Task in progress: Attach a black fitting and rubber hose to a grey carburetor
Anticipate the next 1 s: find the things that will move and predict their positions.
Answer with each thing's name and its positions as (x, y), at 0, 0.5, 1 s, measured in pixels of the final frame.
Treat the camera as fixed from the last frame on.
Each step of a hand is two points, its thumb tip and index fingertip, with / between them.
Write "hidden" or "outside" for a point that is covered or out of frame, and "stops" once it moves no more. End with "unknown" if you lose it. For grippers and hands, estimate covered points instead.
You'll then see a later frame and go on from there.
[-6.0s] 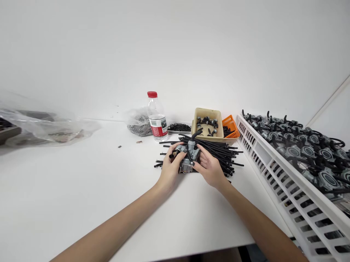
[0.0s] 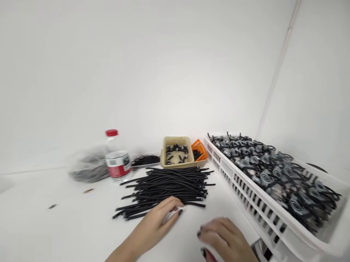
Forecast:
left hand: (178, 209)/(183, 209) (149, 197)/(155, 169) (157, 204)/(161, 172)

